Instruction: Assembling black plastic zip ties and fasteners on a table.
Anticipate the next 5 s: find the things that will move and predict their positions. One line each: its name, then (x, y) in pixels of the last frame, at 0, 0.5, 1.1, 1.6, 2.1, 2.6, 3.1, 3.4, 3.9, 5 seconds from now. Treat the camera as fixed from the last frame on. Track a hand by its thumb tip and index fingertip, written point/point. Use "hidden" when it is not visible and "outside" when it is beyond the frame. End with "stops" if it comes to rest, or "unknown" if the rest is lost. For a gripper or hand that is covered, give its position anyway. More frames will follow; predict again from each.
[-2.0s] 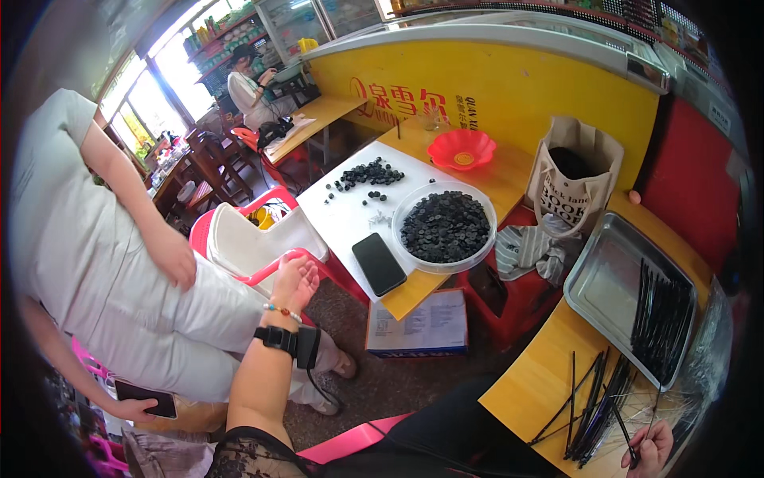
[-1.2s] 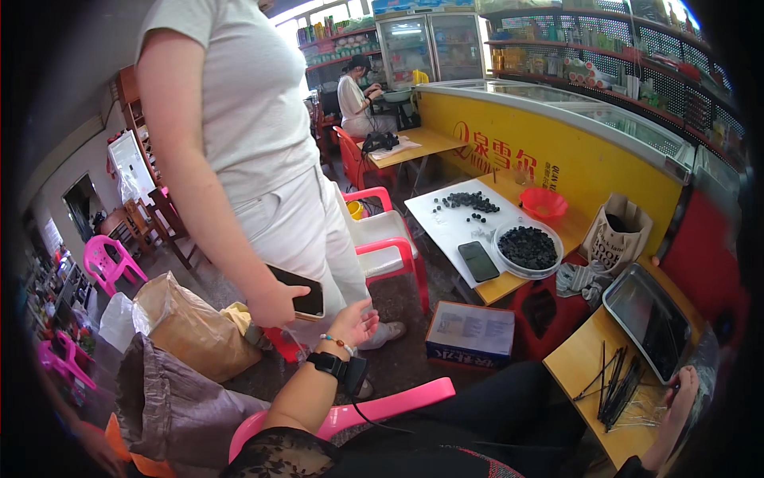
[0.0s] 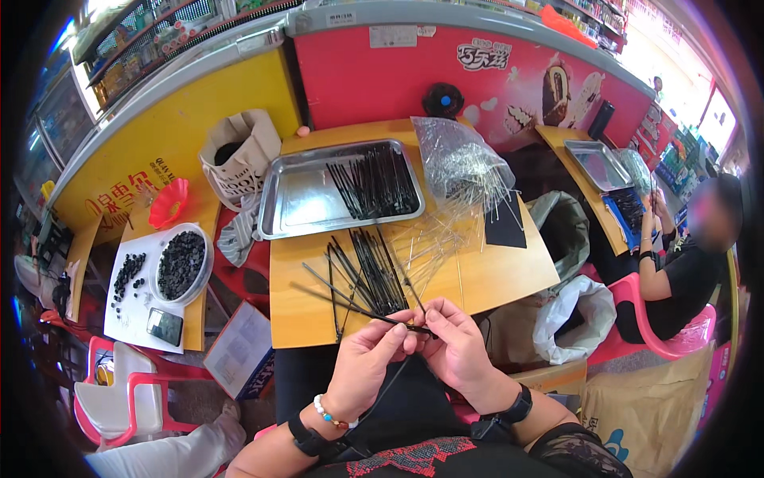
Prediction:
black hinged rib assembly: (400, 321) (371, 316) (360, 329) (343, 325) (202, 391) (348, 366) (438, 332) (443, 330) (353, 352) (346, 358)
thin silver wire: hidden hidden (460, 268) (473, 279) (499, 192) (498, 192) (489, 277) (488, 279) (461, 290) (475, 225)
left hand: (400, 328)/(410, 313) (378, 327)/(386, 320) (356, 327)/(362, 325) (337, 322)/(343, 319) (201, 389)/(207, 390) (354, 380)/(359, 379) (443, 333)/(438, 307) (446, 327)/(438, 294) (359, 353)/(357, 310) (344, 358)/(350, 338)
right hand: (434, 310)/(427, 315) (395, 321)/(392, 317) (460, 311)/(459, 290) (483, 306)/(478, 295) (488, 204)/(484, 202) (492, 203)/(485, 202) (499, 307)/(492, 298) (495, 313)/(484, 305) (469, 295)/(458, 286) (487, 220)/(485, 219)

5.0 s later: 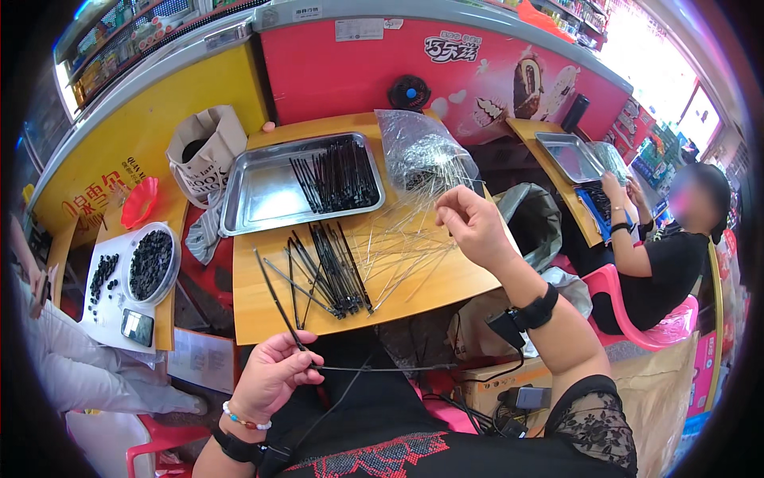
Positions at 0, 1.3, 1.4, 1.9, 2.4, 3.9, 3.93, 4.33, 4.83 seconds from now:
black hinged rib assembly: (304, 354) (332, 366) (327, 364) (328, 359) (319, 373) (328, 389) stops
thin silver wire: (434, 215) (351, 326) (349, 324) (355, 342) (332, 365) (337, 382) stops
left hand: (303, 353)/(308, 333) (329, 367)/(339, 357) (328, 365)/(337, 358) (325, 353)/(337, 352) (324, 378)/(336, 368) (320, 397)/(334, 356) stops
right hand: (446, 210)/(444, 209) (368, 294)/(366, 295) (368, 298)/(366, 298) (385, 343)/(378, 353) (348, 366)/(343, 359) (349, 382)/(345, 383) (349, 381)/(346, 383) (346, 377)/(343, 377) (347, 377)/(344, 375)

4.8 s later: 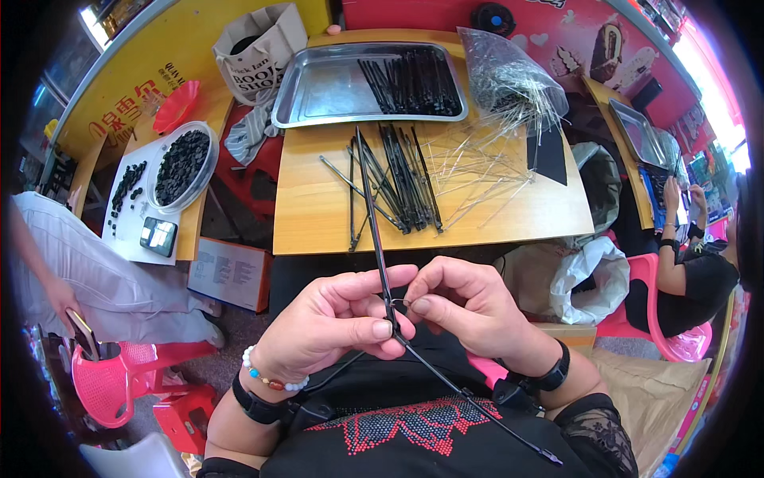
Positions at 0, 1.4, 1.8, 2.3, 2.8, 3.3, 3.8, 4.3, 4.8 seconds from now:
black hinged rib assembly: (392, 318) (388, 302) (382, 301) (368, 313) (315, 303) (361, 316) (387, 316) (381, 306) (377, 300)
thin silver wire: (403, 307) hidden hidden hidden hidden (387, 278) (439, 208) (422, 205) (437, 217)
left hand: (384, 326)/(404, 271) (396, 301)/(402, 304) (391, 318)/(395, 319) (376, 324)/(379, 321) (303, 285)/(314, 280) (352, 310)/(362, 302) (389, 318)/(394, 309) (384, 308)/(388, 298) (390, 306)/(395, 298)
right hand: (419, 306)/(413, 303) (431, 305)/(426, 305) (417, 309)/(415, 314) (402, 313)/(398, 316) (407, 434)/(379, 413) (411, 290)/(400, 290) (413, 290)/(410, 287) (403, 298)/(400, 286) (407, 293)/(400, 282)

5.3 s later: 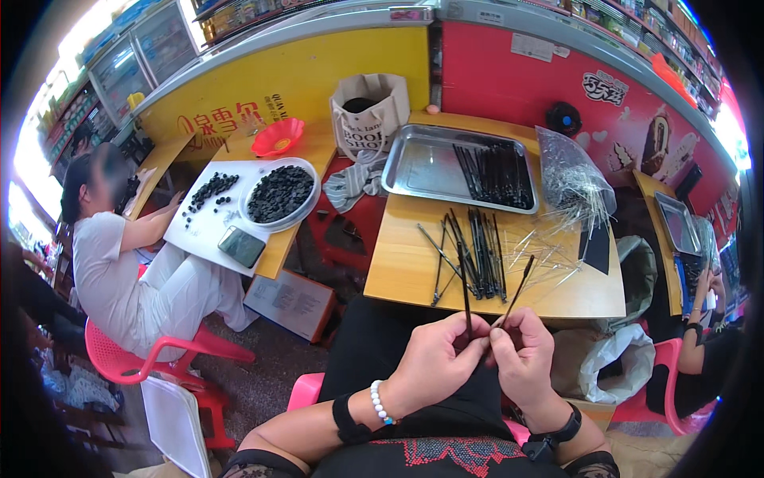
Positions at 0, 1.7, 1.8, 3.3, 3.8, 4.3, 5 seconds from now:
black hinged rib assembly: (480, 332) (490, 318) (490, 316) (479, 160) hidden hidden hidden
black hinged rib assembly: (444, 257) (444, 257) (444, 257) (444, 257) (449, 257) (460, 245) (430, 261)
left hand: (485, 340)/(487, 333) (490, 337)/(494, 323) (489, 332)/(494, 317) (442, 292)/(446, 270) (448, 293)/(449, 279) (446, 277)/(444, 267) (428, 294)/(440, 288)
right hand: (496, 332)/(500, 333) (502, 318)/(496, 319) (500, 317)/(494, 318) (474, 189)/(473, 183) (467, 285)/(480, 281) (470, 277)/(479, 277) (424, 308)/(428, 303)

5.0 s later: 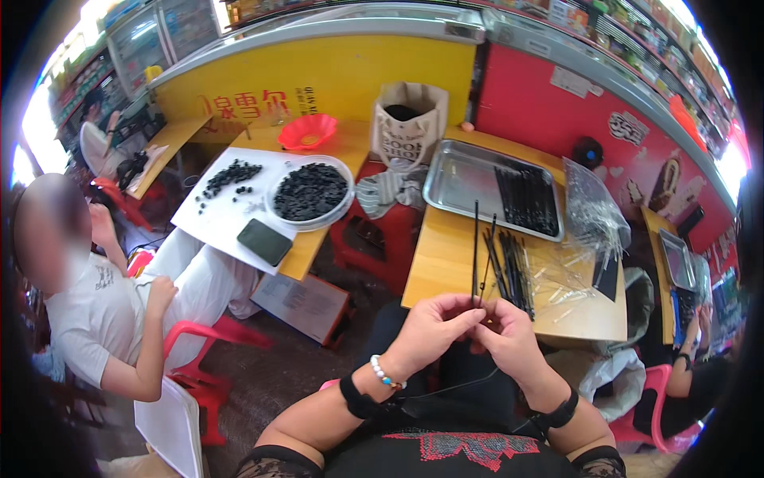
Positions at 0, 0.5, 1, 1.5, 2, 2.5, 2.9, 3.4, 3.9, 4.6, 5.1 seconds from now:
black hinged rib assembly: (480, 281) (491, 300) (535, 299) (531, 294) (519, 275) (516, 275) (518, 277) (522, 283) (500, 273) (516, 310) (520, 304)
left hand: (476, 311)/(484, 306) (487, 332)/(490, 326) (467, 326)/(471, 314) (319, 210)/(332, 226) (324, 225)/(330, 224) (325, 220)/(335, 222) (323, 213)/(342, 227) (328, 225)/(344, 234) (478, 316)/(484, 311) (492, 329)/(500, 334) (495, 324)/(506, 331)
right hand: (470, 324)/(472, 319) (498, 326)/(500, 322) (518, 312)/(513, 311) (521, 303)/(520, 302) (514, 289)/(514, 289) (515, 285)/(516, 286) (517, 289)/(517, 289) (518, 294)/(517, 294) (489, 287)/(488, 286) (517, 318)/(508, 303) (517, 316)/(508, 309)

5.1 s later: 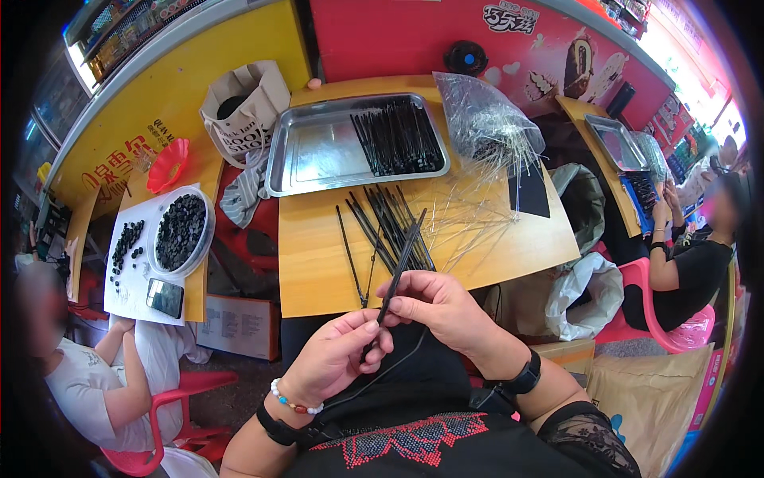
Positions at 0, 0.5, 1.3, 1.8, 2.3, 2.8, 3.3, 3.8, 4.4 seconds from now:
black hinged rib assembly: (394, 287) (406, 281) (370, 311) (352, 306) (357, 304) (367, 313) (374, 312) (391, 321) (396, 331)
thin silver wire: hidden hidden hidden (504, 233) (507, 261) (545, 203) (537, 195) (527, 234) (488, 233)
left hand: (369, 321)/(391, 322) (359, 318)/(379, 316) (356, 325)/(367, 318) (345, 318)/(354, 312) (347, 318)/(358, 312) (358, 328)/(369, 321) (368, 329)/(377, 322) (383, 337)/(390, 331) (385, 348)/(392, 342)
right hand: (393, 304)/(382, 295) (400, 290)/(391, 282) (405, 322)/(403, 304) (490, 272)/(489, 254) (502, 286)/(503, 278) (568, 186)/(563, 189) (550, 204)/(546, 206) (539, 225)/(539, 226) (504, 262)/(504, 259)

